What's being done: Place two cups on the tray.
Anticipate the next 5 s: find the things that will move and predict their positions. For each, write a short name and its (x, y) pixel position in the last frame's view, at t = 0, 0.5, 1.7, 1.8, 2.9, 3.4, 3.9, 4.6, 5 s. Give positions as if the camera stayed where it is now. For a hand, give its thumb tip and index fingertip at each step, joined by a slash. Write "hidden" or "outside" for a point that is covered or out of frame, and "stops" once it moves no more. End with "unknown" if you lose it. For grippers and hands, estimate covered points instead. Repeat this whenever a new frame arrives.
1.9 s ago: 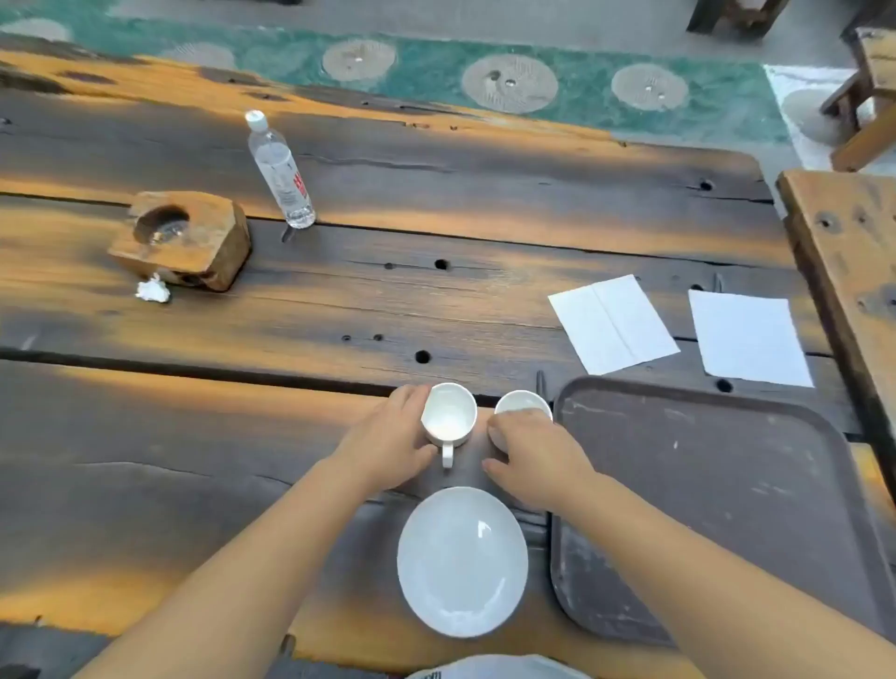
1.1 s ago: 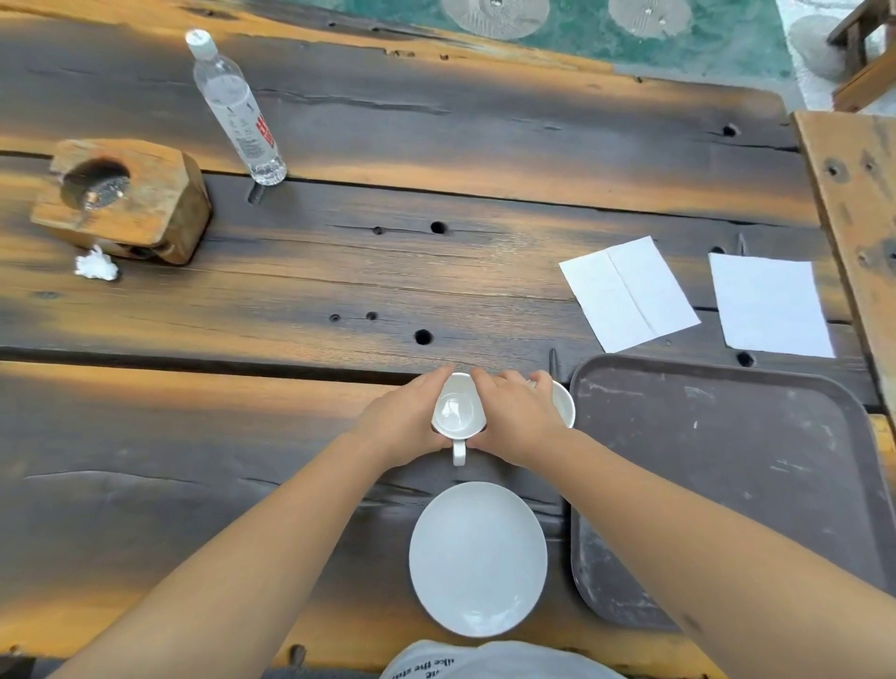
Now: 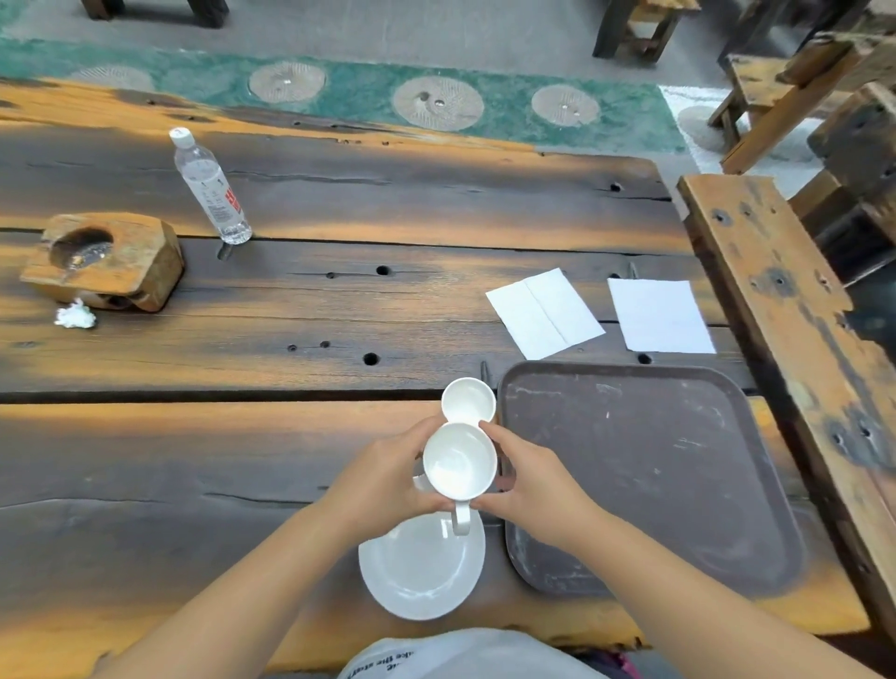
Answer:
white cup: (459, 462) (548, 449) (719, 413) (719, 411) (719, 411) (712, 413) stops
left hand: (463, 506)/(458, 420) (551, 487)/(530, 402) (727, 439)/(712, 387) (730, 437)/(714, 390) (739, 433)/(713, 391) (712, 427)/(663, 383) (716, 480)/(657, 410) (598, 501)/(557, 441) (495, 455)/(478, 438)
right hand: (458, 497)/(462, 424) (559, 489)/(550, 414) (731, 442)/(724, 397) (730, 439)/(727, 393) (729, 438)/(720, 392) (737, 434)/(732, 383) (731, 488)/(719, 406) (634, 511)/(626, 469) (551, 475)/(553, 450)

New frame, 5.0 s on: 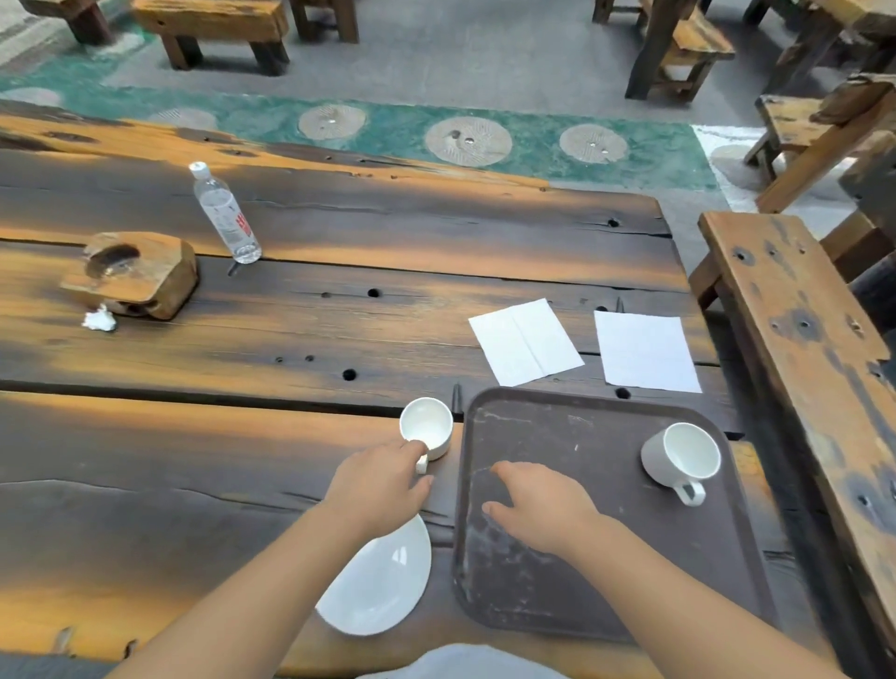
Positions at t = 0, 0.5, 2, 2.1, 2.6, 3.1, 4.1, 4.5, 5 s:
white cup: (426, 427) (426, 427) (477, 431) (492, 433) (539, 428) (547, 428) (551, 436) stops
left hand: (429, 472)/(420, 455) (401, 439)/(409, 408) (478, 458)/(475, 397) (493, 460)/(489, 396) (543, 453)/(541, 397) (555, 451)/(549, 405) (541, 462)/(521, 397) (532, 481)/(510, 435) (528, 531)/(508, 505)
right hand: (488, 499)/(498, 475) (440, 457)/(456, 448) (476, 457)/(490, 405) (493, 459)/(504, 405) (547, 454)/(550, 403) (556, 453)/(559, 400) (572, 472)/(581, 409) (576, 508)/(584, 454) (575, 549)/(583, 517)

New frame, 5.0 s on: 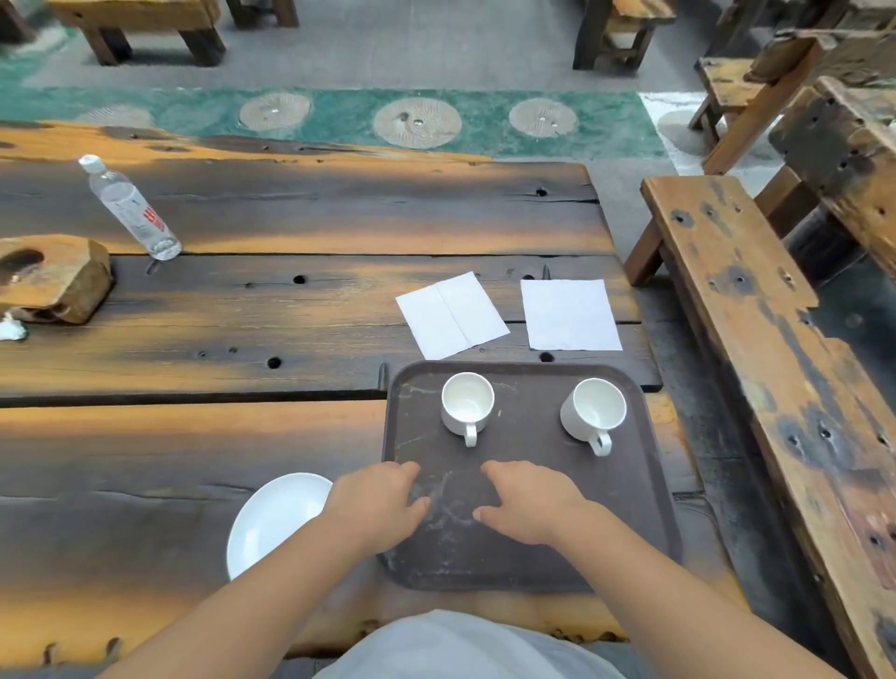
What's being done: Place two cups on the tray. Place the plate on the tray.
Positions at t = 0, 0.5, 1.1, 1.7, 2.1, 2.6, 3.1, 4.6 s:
white plate: (277, 524) (277, 524) (279, 538) (284, 538) (291, 530) (375, 527) (452, 516) (466, 512)
left hand: (429, 493)/(417, 471) (365, 558)/(348, 536) (269, 548)/(265, 524) (241, 524)/(246, 516) (239, 517)/(246, 509) (317, 519)/(328, 500) (395, 504)/(405, 492) (415, 499)/(417, 481)
right hand: (475, 505)/(490, 475) (424, 539)/(438, 514) (328, 547)/(344, 517) (323, 535)/(345, 516) (349, 527)/(344, 513) (432, 528)/(424, 513) (510, 519)/(500, 504) (526, 506)/(523, 499)

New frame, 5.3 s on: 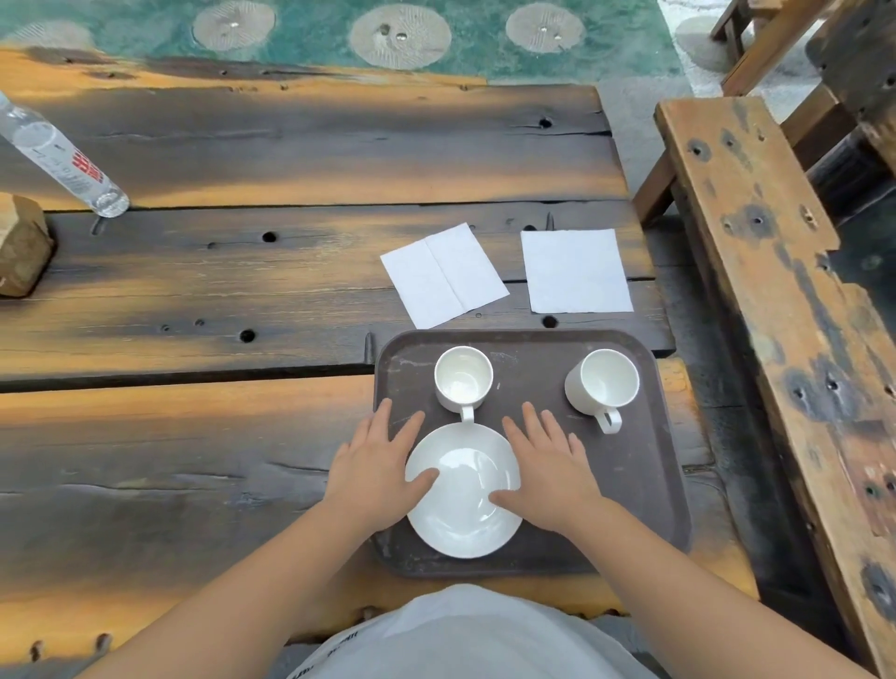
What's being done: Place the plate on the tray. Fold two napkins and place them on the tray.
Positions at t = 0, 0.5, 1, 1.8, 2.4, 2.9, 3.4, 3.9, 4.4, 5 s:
white paper napkin: (444, 276) (444, 276) (444, 276) (443, 277) (427, 274) (428, 272) (425, 273) (425, 274) (427, 274) (419, 277)
left hand: (436, 464)/(415, 407) (433, 395)/(408, 331) (426, 308)/(419, 274) (438, 278)/(447, 251) (425, 280)/(412, 252) (426, 280)/(408, 247) (430, 273)/(424, 245) (407, 268)/(390, 235) (395, 245)/(393, 216) (394, 242)/(395, 241)
right hand: (491, 488)/(506, 414) (476, 400)/(508, 335) (467, 320)/(482, 284) (440, 293)/(467, 260) (438, 272)/(449, 249) (441, 275)/(452, 244) (430, 267)/(440, 243) (443, 264)/(463, 236) (450, 241)/(462, 221) (460, 245)/(456, 242)

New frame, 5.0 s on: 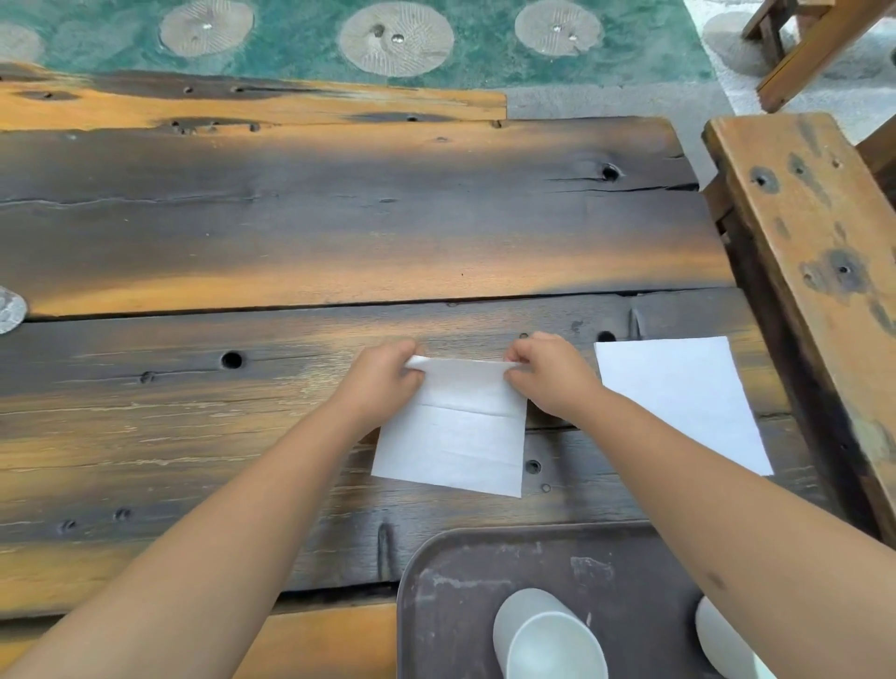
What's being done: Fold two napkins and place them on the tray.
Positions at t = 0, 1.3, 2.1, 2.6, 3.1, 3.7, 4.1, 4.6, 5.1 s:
white paper napkin: (454, 421) (454, 452) (450, 432) (481, 566) outside outside outside outside outside
left hand: (415, 371)/(417, 369) (401, 418)/(416, 411) (393, 424)/(392, 428) (367, 547)/(342, 622) outside outside outside outside outside
right hand: (512, 372)/(506, 365) (502, 431)/(501, 425) (508, 408)/(514, 424) (591, 546)/(593, 584) outside outside outside outside outside

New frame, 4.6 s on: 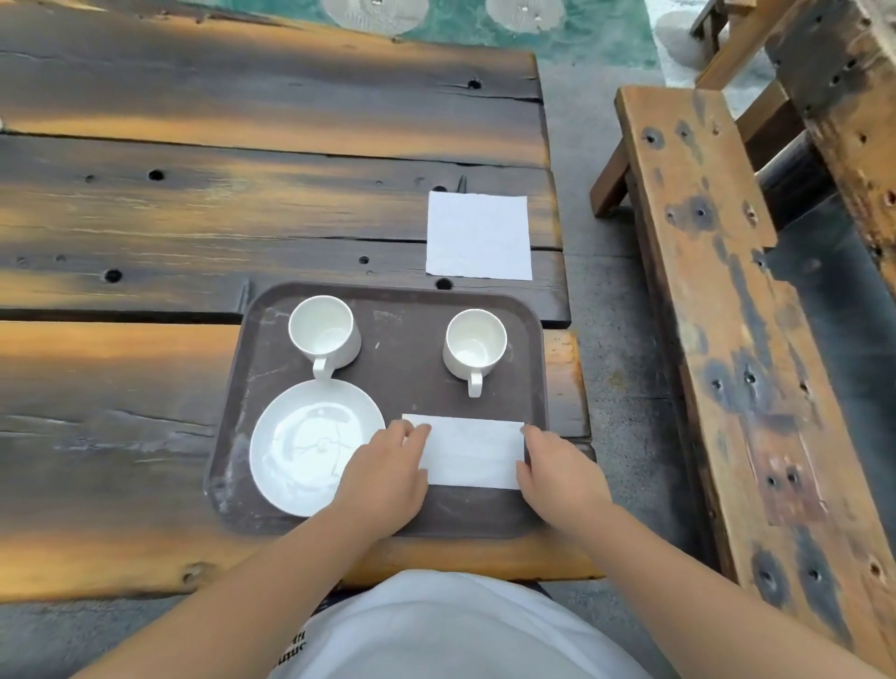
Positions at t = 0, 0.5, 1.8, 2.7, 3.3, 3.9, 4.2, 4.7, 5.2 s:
left hand: (423, 465)/(425, 422) (430, 506)/(439, 467) (461, 248)/(449, 216) (460, 258)/(460, 217) (463, 240)/(468, 211) (467, 225)/(457, 196) (452, 237)/(442, 201) (435, 210)/(435, 186) (433, 206)/(440, 205)
right hand: (520, 458)/(523, 438) (508, 501)/(497, 449) (504, 263)/(509, 242) (483, 249)/(496, 221) (473, 244)/(499, 224) (474, 226)/(489, 203) (479, 240)/(492, 212) (493, 220)/(507, 195) (498, 214)/(496, 203)

